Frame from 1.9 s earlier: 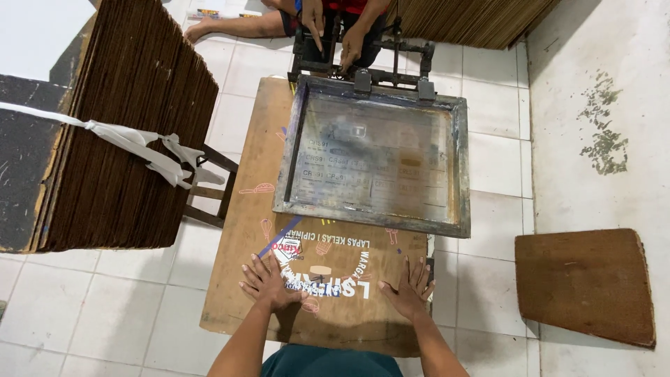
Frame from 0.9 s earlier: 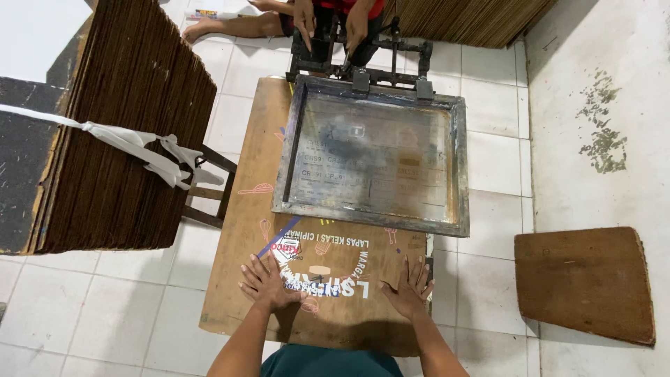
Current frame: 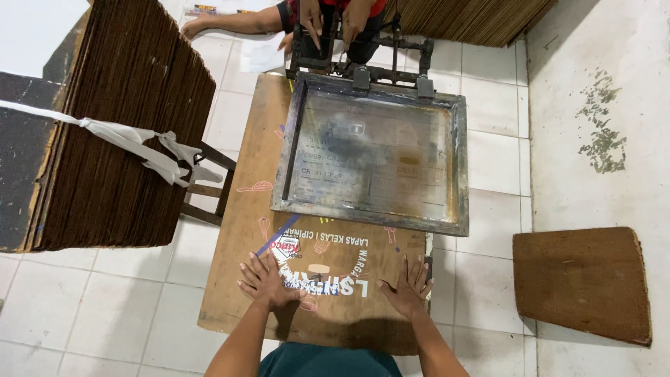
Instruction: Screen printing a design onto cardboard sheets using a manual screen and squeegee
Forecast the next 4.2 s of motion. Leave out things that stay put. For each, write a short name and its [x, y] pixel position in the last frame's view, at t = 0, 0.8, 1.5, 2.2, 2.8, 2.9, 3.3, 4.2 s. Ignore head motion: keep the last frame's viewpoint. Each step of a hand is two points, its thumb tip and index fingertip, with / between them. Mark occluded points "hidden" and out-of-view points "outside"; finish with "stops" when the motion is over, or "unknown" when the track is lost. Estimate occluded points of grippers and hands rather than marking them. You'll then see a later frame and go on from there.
left hand: [306, 294]/[266, 252] [307, 294]/[267, 253] [307, 295]/[266, 253] [307, 294]/[266, 252] [292, 175]/[269, 159] [295, 173]/[268, 162] [295, 175]/[275, 163] [290, 179]/[273, 170]
right hand: [378, 281]/[406, 256] [378, 281]/[406, 256] [378, 281]/[406, 256] [376, 281]/[406, 256] [378, 287]/[405, 264] [375, 287]/[400, 261] [460, 176]/[480, 177] [454, 159]/[455, 184]

